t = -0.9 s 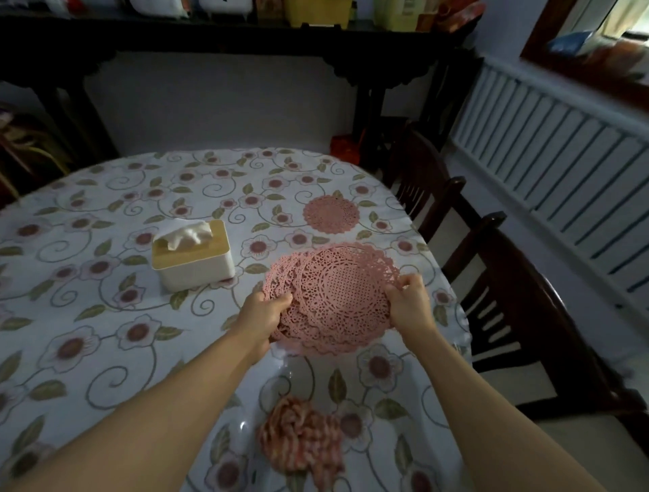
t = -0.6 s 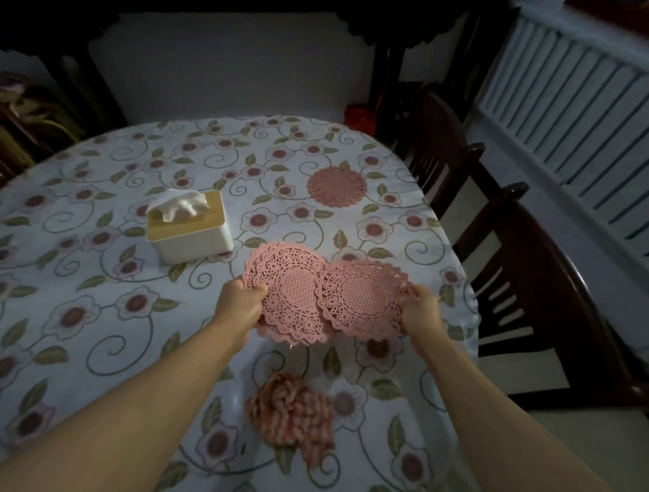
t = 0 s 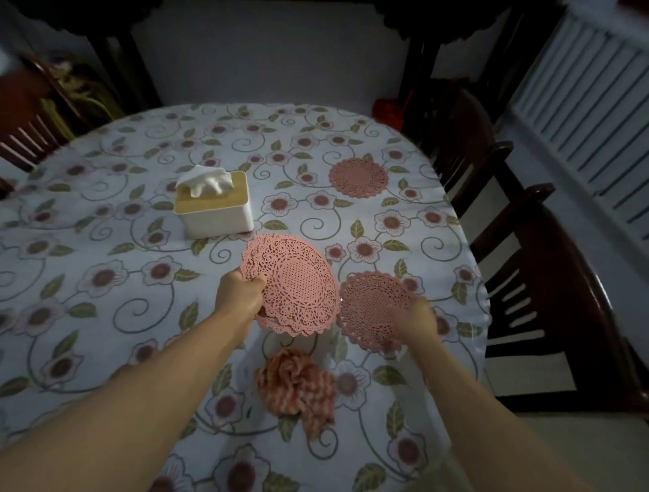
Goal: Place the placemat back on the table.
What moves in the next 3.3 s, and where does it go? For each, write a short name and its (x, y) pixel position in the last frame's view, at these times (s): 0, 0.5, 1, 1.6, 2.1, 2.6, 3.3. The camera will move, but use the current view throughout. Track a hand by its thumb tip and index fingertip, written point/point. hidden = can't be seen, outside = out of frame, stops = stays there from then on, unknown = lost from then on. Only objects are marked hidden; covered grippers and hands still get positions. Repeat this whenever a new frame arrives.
pink lace placemat: (296, 284) (252, 262) (100, 279) (78, 275) (87, 296) (86, 307) (86, 307)
pink lace placemat: (289, 283) (210, 273) outside outside outside outside (70, 163)
left hand: (260, 274)/(257, 273) (166, 265)/(145, 267) outside outside outside outside outside/(2, 159)
right hand: (388, 306)/(399, 308) (255, 284)/(274, 263) (50, 298)/(36, 269) (12, 284)/(6, 260) (17, 296)/(18, 292) outside (97, 174)/(95, 166)

